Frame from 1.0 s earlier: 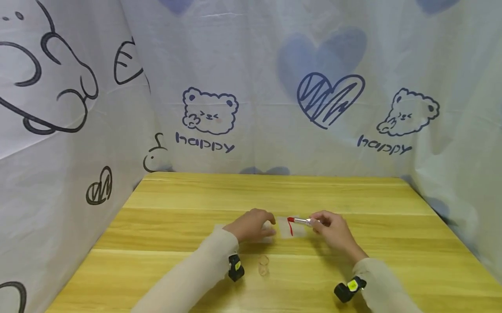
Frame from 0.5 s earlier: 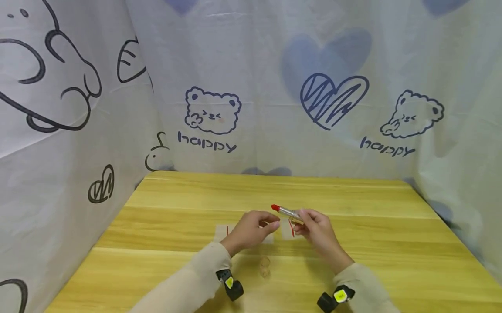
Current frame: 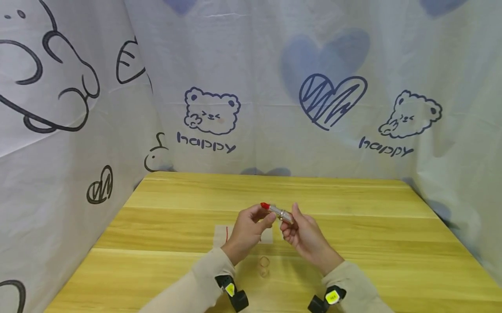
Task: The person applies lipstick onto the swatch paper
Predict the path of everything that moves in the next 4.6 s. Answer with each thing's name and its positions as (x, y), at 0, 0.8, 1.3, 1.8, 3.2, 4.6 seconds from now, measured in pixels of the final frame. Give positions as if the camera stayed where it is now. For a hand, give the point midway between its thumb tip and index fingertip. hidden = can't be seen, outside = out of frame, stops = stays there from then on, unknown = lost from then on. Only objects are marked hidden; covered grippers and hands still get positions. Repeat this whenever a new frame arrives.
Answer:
clear lipstick cap: (264, 267) (264, 267) (264, 267) (264, 267) (264, 267) (263, 250)
left hand: (274, 209) (271, 206) (270, 206) (269, 206) (259, 236) (262, 244)
right hand: (286, 208) (277, 211) (280, 208) (276, 213) (287, 221) (284, 220)

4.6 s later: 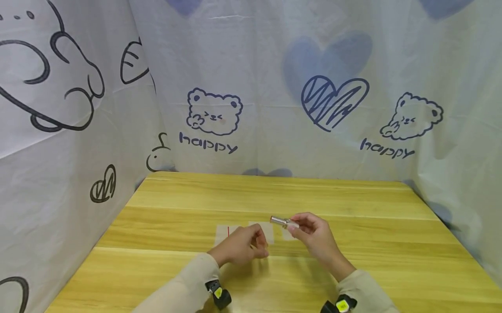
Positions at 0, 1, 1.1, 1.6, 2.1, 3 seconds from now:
red lipstick in silver tube: (285, 223) (282, 227) (282, 227) (281, 232) (281, 234) (313, 219)
clear lipstick cap: (264, 250) (268, 228) (269, 228) (271, 231) (272, 228) (314, 210)
left hand: (264, 245) (268, 226) (269, 226) (270, 228) (264, 221) (224, 238)
right hand: (286, 221) (282, 223) (282, 223) (280, 227) (279, 232) (307, 217)

